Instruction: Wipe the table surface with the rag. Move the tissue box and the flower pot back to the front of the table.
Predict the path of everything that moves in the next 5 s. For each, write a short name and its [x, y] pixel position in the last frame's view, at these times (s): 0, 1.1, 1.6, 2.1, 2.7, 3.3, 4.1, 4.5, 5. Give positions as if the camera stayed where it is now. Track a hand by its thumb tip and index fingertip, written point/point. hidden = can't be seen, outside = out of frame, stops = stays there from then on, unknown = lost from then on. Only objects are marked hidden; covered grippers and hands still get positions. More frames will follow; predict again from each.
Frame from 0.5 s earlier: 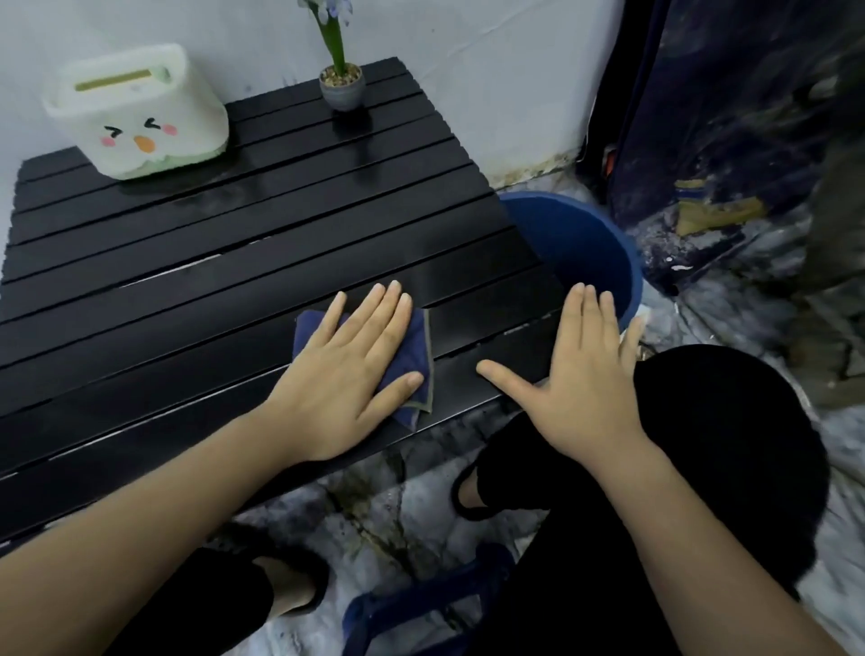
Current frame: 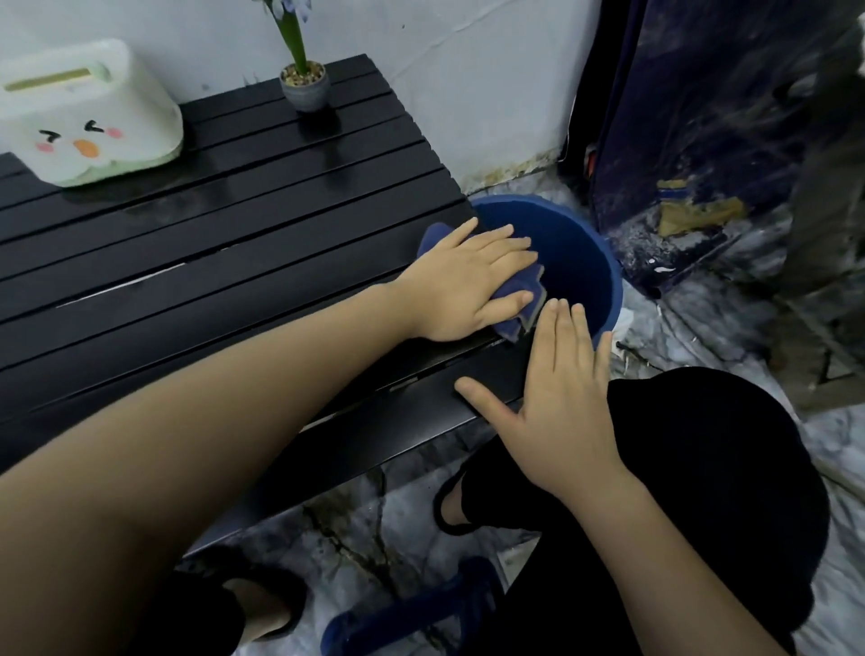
blue rag: [487, 277] outside outside outside outside outside outside stops
white tissue box with cartoon face: [84, 115] [84, 115] [84, 115] [84, 115] [84, 115] [84, 115] [84, 115] [75, 113] [9, 135]
left hand: [525, 292]/[529, 255] [102, 548]/[101, 481] outside/[5, 491] outside outside [84, 493]/[37, 456] [50, 214]/outside [73, 169]/outside [8, 215]/outside
right hand: [462, 376]/[549, 307] [199, 458]/[202, 425] [193, 469]/[200, 422] [190, 474]/[199, 420] [187, 482]/[199, 420] [183, 483]/[194, 421] [99, 194]/[110, 118] [112, 148]/[109, 51] [61, 182]/[54, 60]

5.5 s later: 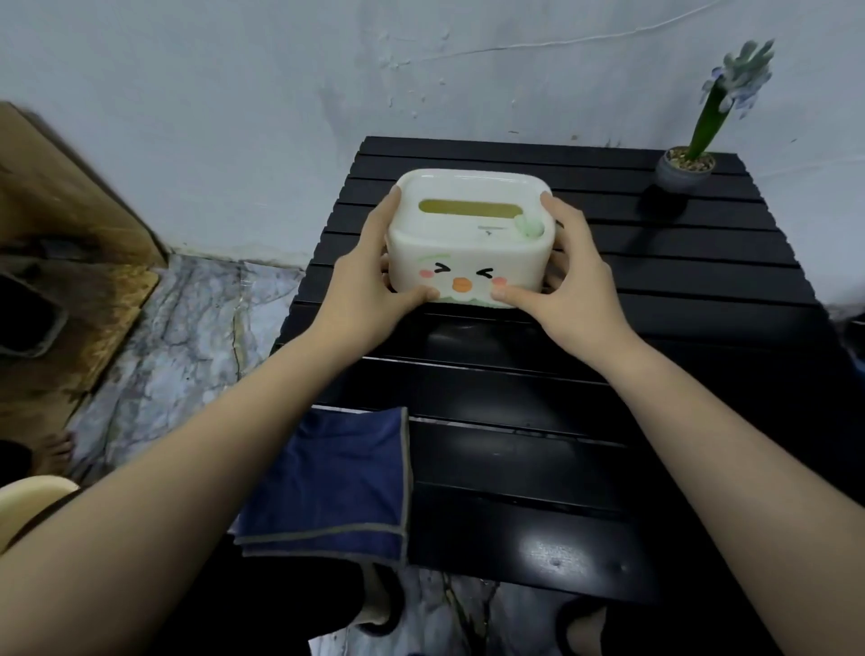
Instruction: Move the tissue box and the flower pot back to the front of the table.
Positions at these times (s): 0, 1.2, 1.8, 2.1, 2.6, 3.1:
small gray flower pot with purple flower: [684, 168] [684, 168] [683, 165] [665, 171] [594, 276] [593, 279]
left hand: [431, 294]/[398, 191] [681, 241]/[666, 211] [652, 281]/[631, 251] [657, 295]/[629, 273] [587, 383]/[562, 348] [583, 386]/[562, 346]
right hand: [494, 290]/[539, 199] [707, 227]/[711, 214] [657, 185]/[668, 148] [636, 196]/[645, 155] [571, 304]/[571, 253] [567, 305]/[567, 253]

